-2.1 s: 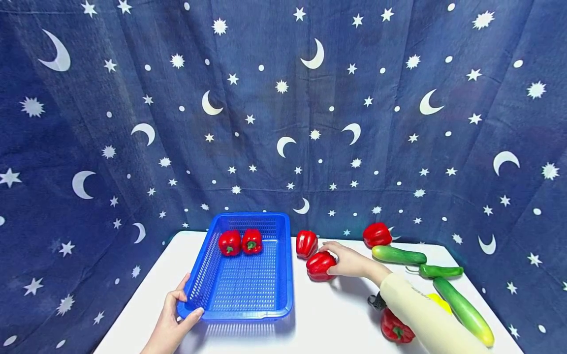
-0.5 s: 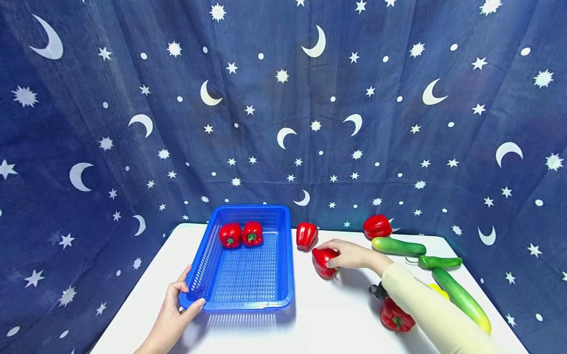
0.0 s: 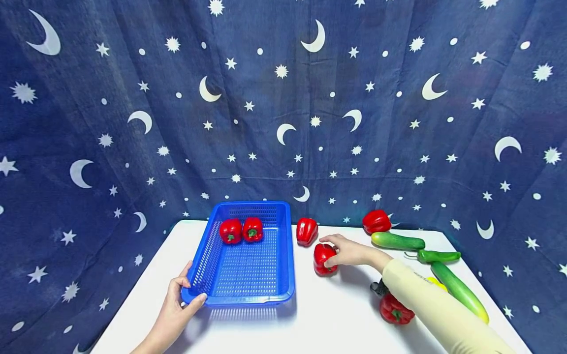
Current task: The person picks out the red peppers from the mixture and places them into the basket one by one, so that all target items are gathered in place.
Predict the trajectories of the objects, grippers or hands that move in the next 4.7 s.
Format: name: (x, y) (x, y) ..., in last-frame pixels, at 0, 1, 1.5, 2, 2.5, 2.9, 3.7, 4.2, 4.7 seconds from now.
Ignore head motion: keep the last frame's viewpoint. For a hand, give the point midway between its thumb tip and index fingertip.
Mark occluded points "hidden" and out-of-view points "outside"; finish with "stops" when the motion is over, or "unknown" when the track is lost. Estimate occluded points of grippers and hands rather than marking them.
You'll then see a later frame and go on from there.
red bell pepper: (325, 260) (325, 259) (325, 259) (325, 259) (325, 259) (325, 259) (328, 247) (323, 231) (310, 224)
right hand: (325, 254) (330, 257) (328, 259) (328, 259) (327, 259) (328, 259) (331, 246) (326, 229) (312, 221)

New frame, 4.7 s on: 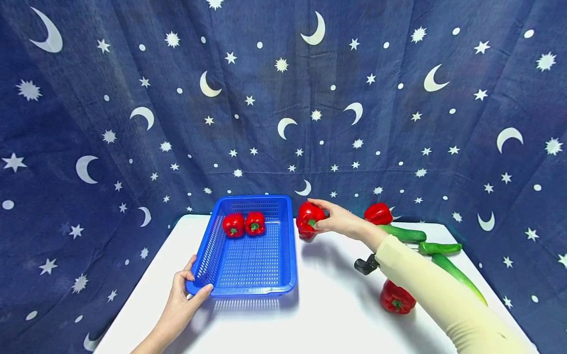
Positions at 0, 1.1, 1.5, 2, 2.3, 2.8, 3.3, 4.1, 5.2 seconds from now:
red bell pepper: (311, 218) (255, 214) (240, 218) (234, 234) (234, 240) (234, 245) (232, 249) stops
right hand: (313, 214) (257, 212) (242, 216) (236, 233) (236, 238) (235, 243) (235, 247) (235, 247) (239, 240)

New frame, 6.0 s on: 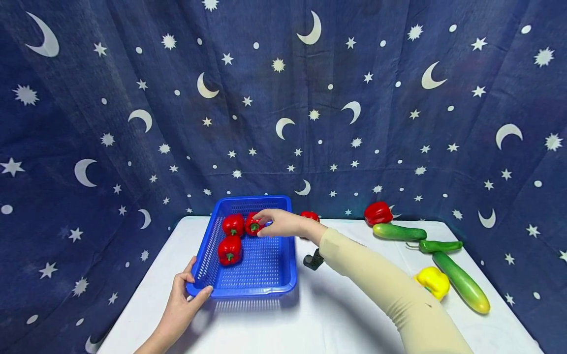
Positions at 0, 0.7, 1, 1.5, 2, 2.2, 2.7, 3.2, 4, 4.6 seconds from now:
red bell pepper: (397, 294) (397, 294) (397, 294) (397, 294) (397, 294) (397, 294) (397, 294) (397, 294) (381, 290) (378, 287)
right hand: (257, 229) (287, 223) (302, 227) (328, 241) (359, 250) (369, 253) (392, 271) (400, 289) (383, 289) (379, 286)

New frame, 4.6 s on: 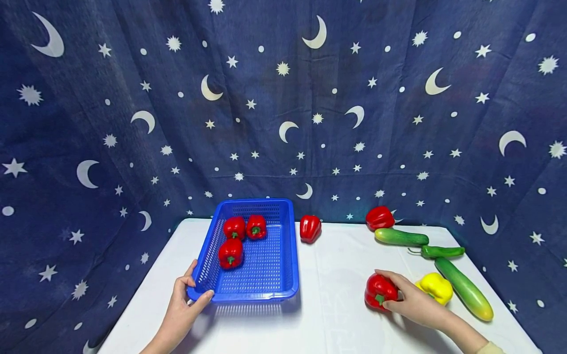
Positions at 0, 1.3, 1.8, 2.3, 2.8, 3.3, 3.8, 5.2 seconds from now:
red bell pepper: (382, 292) (382, 293) (382, 293) (382, 293) (382, 293) (383, 292) (377, 283) (316, 237)
right hand: (382, 291) (384, 289) (384, 292) (384, 292) (384, 292) (384, 291) (378, 281) (319, 234)

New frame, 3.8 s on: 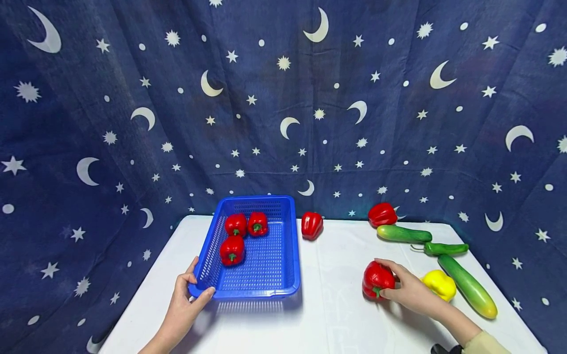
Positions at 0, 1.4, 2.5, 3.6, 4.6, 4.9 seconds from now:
red bell pepper: (379, 281) (318, 235) (282, 216) (258, 222) (255, 237) (254, 240)
right hand: (380, 279) (320, 231) (283, 214) (258, 218) (255, 234) (256, 237)

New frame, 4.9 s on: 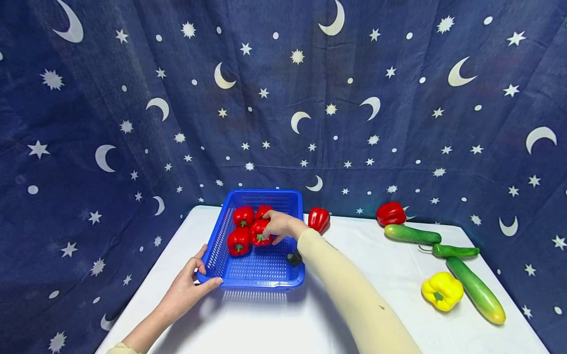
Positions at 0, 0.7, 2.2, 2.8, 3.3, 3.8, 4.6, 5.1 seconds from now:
right hand: (263, 230) (264, 235) (266, 237) (267, 224) (293, 210) (327, 205) (335, 216) (325, 216)

